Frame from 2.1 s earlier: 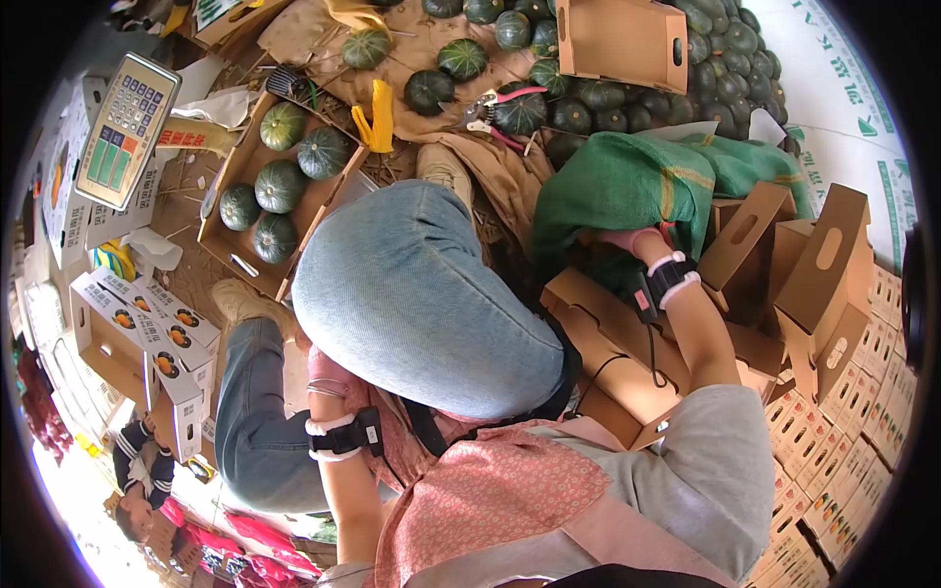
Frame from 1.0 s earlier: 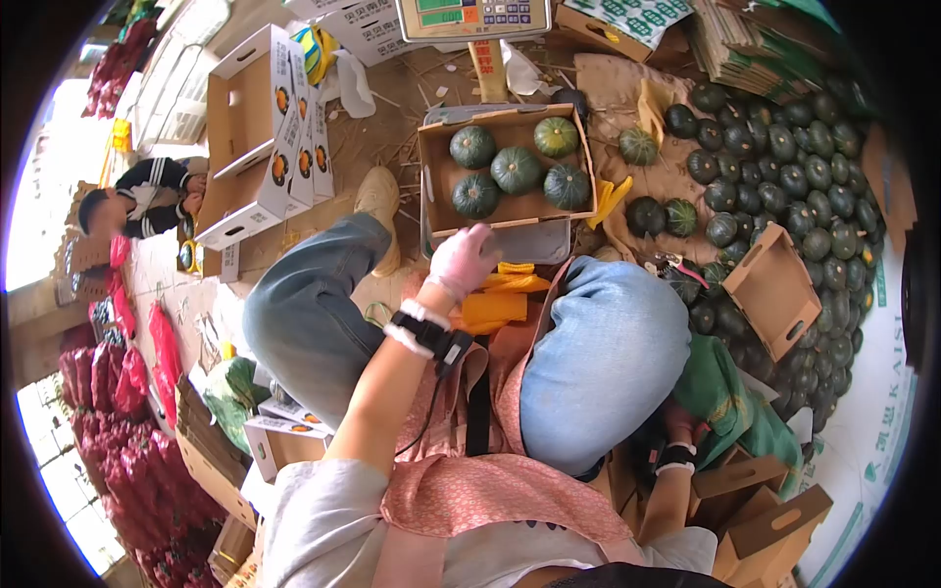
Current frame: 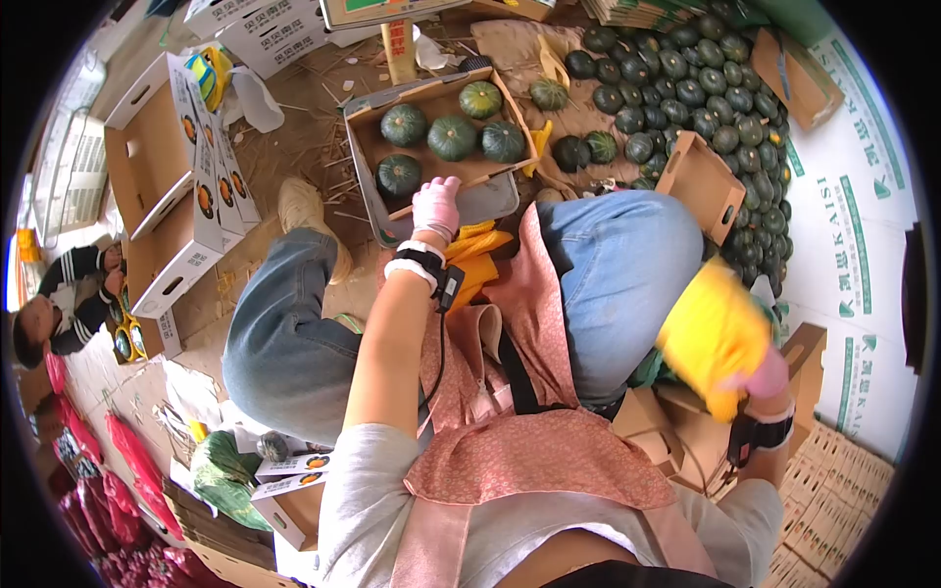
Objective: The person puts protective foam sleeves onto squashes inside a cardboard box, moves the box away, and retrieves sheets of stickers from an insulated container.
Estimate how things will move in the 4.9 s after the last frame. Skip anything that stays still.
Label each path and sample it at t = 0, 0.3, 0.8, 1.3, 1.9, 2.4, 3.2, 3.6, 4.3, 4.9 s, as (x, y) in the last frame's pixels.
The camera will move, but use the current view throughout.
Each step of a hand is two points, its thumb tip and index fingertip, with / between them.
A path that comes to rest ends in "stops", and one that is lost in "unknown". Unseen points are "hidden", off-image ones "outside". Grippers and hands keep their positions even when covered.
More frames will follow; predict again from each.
dark green squash: (451, 138) (451, 138) (451, 138) (451, 138) (451, 138) (451, 138) (451, 138) (451, 138) (501, 137) (503, 131)
bunch of yellow foam sleeves: (713, 338) (500, 232) (486, 246) (472, 259) stops
yellow foam net sleeve: hidden hidden (493, 256) (501, 225) (500, 250) (507, 245) (466, 283) (458, 152) (500, 131) (502, 129)
left hand: (447, 200)/(454, 182) (438, 182)/(428, 172) (515, 264)/(482, 243) (508, 237)/(502, 236) (470, 253)/(480, 249) (505, 247)/(497, 234) (438, 207)/(454, 214) (454, 116)/(449, 111) (478, 110)/(477, 113) (493, 119)/(478, 110)
right hand: (705, 378)/(692, 338) (518, 270)/(528, 218) (492, 249)/(494, 241) (529, 229)/(495, 233) (531, 257)/(512, 230) (528, 238)/(512, 204) (500, 291)/(472, 293) (480, 139)/(472, 141) (529, 113)/(535, 113) (532, 122)/(539, 118)

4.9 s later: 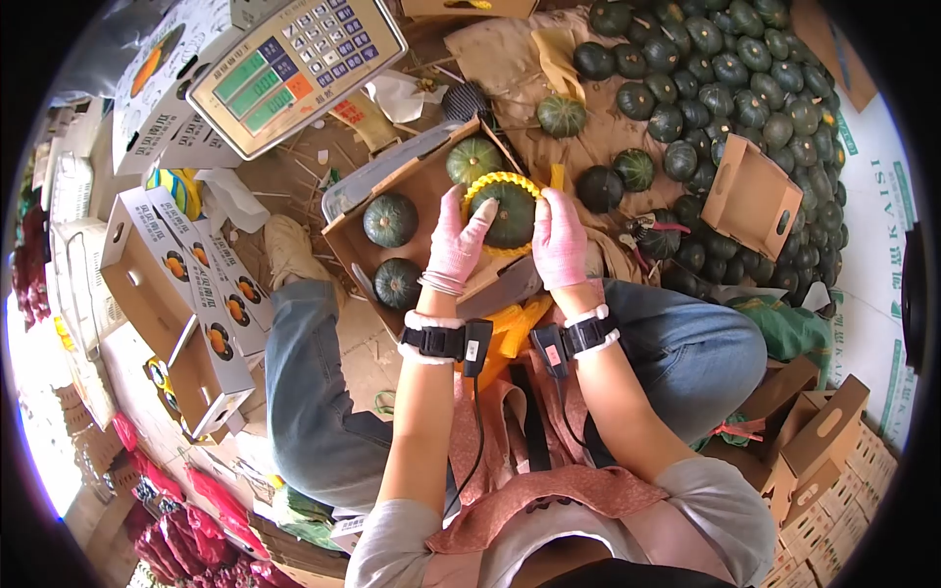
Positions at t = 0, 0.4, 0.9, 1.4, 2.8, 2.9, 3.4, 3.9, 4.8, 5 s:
dark green squash: (504, 216) (468, 244) (465, 241) (442, 244) stops
dark green squash: (390, 219) (390, 219) (390, 219) (390, 219) (390, 219) (390, 219) (390, 219) (439, 266) (436, 238) (435, 241)
yellow foam net sleeve: (503, 212) (471, 244) (468, 241) (441, 245) stops
yellow foam net sleeve: (557, 176) (557, 176) (556, 181) (531, 355) (525, 385) (535, 414) (443, 277) (440, 250) (438, 239) (437, 241)
left hand: (487, 207)/(469, 188) (457, 219)/(448, 196) (471, 226)/(451, 188) (531, 393)/(523, 384) (515, 453)/(513, 437) (502, 471)/(517, 454) (404, 295)/(405, 289) (401, 248)/(394, 240) (426, 246)/(407, 219) (422, 251)/(402, 223)
right hand: (539, 204)/(547, 192) (494, 258)/(499, 248) (556, 197)/(570, 202) (540, 374)/(550, 369) (530, 404)/(520, 394) (536, 424)/(534, 424) (457, 258)/(447, 249) (441, 229)/(439, 211) (465, 230)/(448, 208) (451, 237)/(453, 198)

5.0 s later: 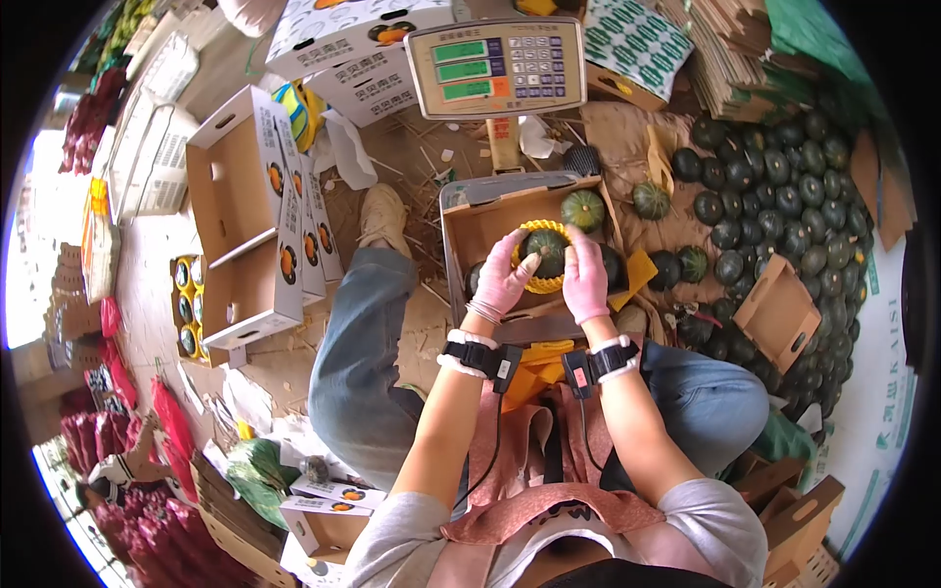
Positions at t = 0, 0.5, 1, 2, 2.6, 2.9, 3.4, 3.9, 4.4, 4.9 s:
dark green squash: (545, 254) (475, 233) (482, 238) stops
dark green squash: (478, 279) (483, 296) (504, 290) (588, 270) (578, 276) stops
yellow foam net sleeve: (544, 256) (468, 224) (481, 237) stops
yellow foam net sleeve: (637, 273) (637, 273) (637, 273) (644, 265) (604, 330) (599, 346) (591, 356) (594, 380) (558, 440) (576, 269)
left hand: (537, 256)/(524, 230) (498, 299)/(467, 280) (507, 310)/(495, 274) (597, 305)/(597, 270) (591, 353)/(595, 337) (605, 373)/(590, 365) (574, 361)/(586, 353) (595, 376)/(589, 369) (546, 405)/(570, 406) (563, 254)/(555, 241)
right hand: (560, 255)/(573, 226) (467, 257)/(481, 203) (588, 236)/(595, 218) (637, 283)/(641, 287) (623, 356)/(619, 353) (587, 383)/(615, 337) (607, 354)/(601, 341) (602, 373)/(601, 343) (594, 437)/(569, 428) (603, 259)/(605, 253)

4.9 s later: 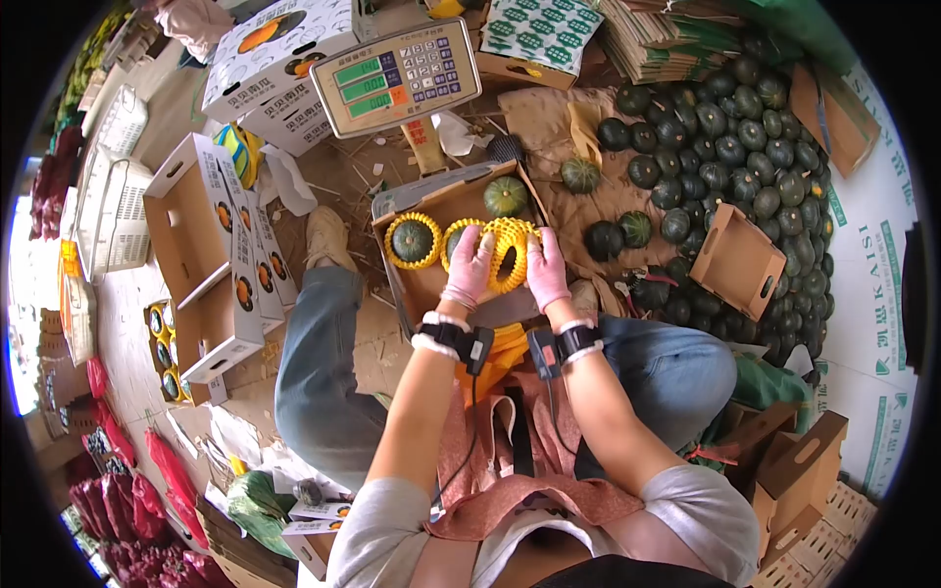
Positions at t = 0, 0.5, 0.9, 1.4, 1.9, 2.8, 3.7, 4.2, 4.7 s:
dark green squash: (507, 262) (473, 250) (468, 251) (468, 246) (425, 293) (429, 285) stops
yellow foam net sleeve: (506, 253) (473, 246) (466, 246) (467, 246) (426, 300) (433, 287) stops
yellow foam net sleeve: hidden hidden hidden hidden hidden (497, 341) (517, 364) (535, 375) (500, 404)
left hand: (489, 240)/(481, 230) (440, 230)/(442, 231) (466, 259)/(455, 231) (476, 266)/(449, 225) (418, 321)/(410, 262) (494, 350)/(482, 355) (492, 358)/(501, 351) (532, 362)/(527, 350) (473, 357)/(491, 345)
right hand: (528, 238)/(532, 232) (496, 215)/(502, 216) (493, 246)/(483, 227) (498, 239)/(484, 218) (464, 274)/(465, 256) (508, 340)/(509, 329) (536, 361)/(529, 347) (544, 359)/(530, 336) (523, 422)/(507, 404)

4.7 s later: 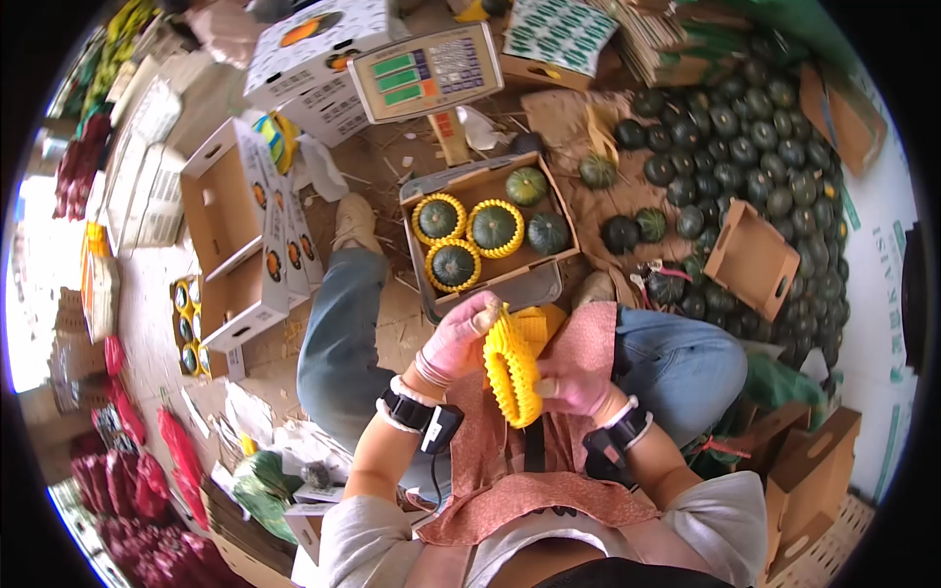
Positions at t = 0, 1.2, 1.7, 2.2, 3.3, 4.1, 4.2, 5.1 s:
light green squash: (526, 185) (497, 227) (495, 221) (493, 220) (520, 183) (527, 188) stops
dark green squash: (548, 232) (548, 232) (548, 232) (548, 232) hidden (500, 232) (454, 235) (454, 235)
yellow foam net sleeve: (512, 369) (495, 222) (494, 222) (491, 222) (515, 187) (527, 188) stops
yellow foam net sleeve: hidden hidden hidden hidden hidden (495, 300) (438, 301) (478, 319)
left hand: (487, 313)/(505, 307) (473, 212)/(470, 215) (474, 210)/(466, 196) (495, 249)/(475, 201) (514, 244)/(495, 188) (501, 321)/(489, 308) (454, 317)/(439, 316) (465, 344)/(456, 328)
right hand: (534, 393)/(520, 375) (512, 201)/(517, 195) (517, 202)/(522, 195) (518, 224)/(506, 199) (526, 203)/(509, 170) (502, 256)/(491, 216) (458, 255)/(441, 217) (488, 328)/(497, 302)

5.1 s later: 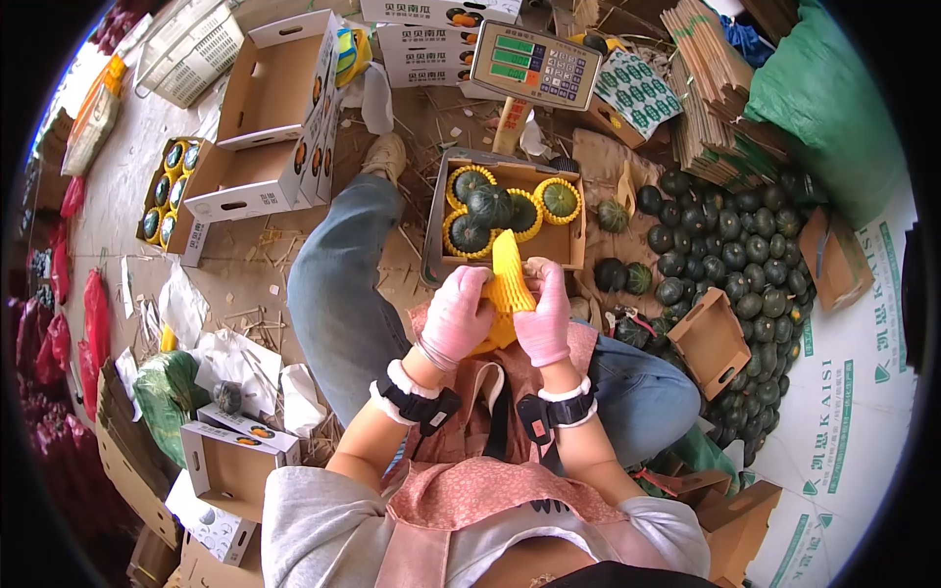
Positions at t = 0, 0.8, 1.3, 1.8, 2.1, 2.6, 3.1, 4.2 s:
dark green squash: (490, 207) (490, 207) (490, 207) (515, 221) (518, 222) (520, 219) (514, 215) (559, 233)
yellow foam net sleeve: (507, 276) (518, 304) (509, 265) (517, 213) (520, 218) (521, 214) (516, 212) (555, 238)
left hand: (486, 294)/(488, 275) (514, 306)/(508, 292) (490, 253)/(496, 266) (500, 198)/(499, 196) (504, 187)/(501, 192) (503, 210)/(512, 196) (495, 213)/(504, 196) (532, 296)/(534, 283)
right hand: (508, 291)/(530, 269) (518, 303)/(519, 288) (556, 230)/(532, 230) (539, 206)/(545, 203) (543, 203)/(544, 208) (539, 226)/(541, 199) (543, 218)/(540, 195) (555, 252)/(556, 215)

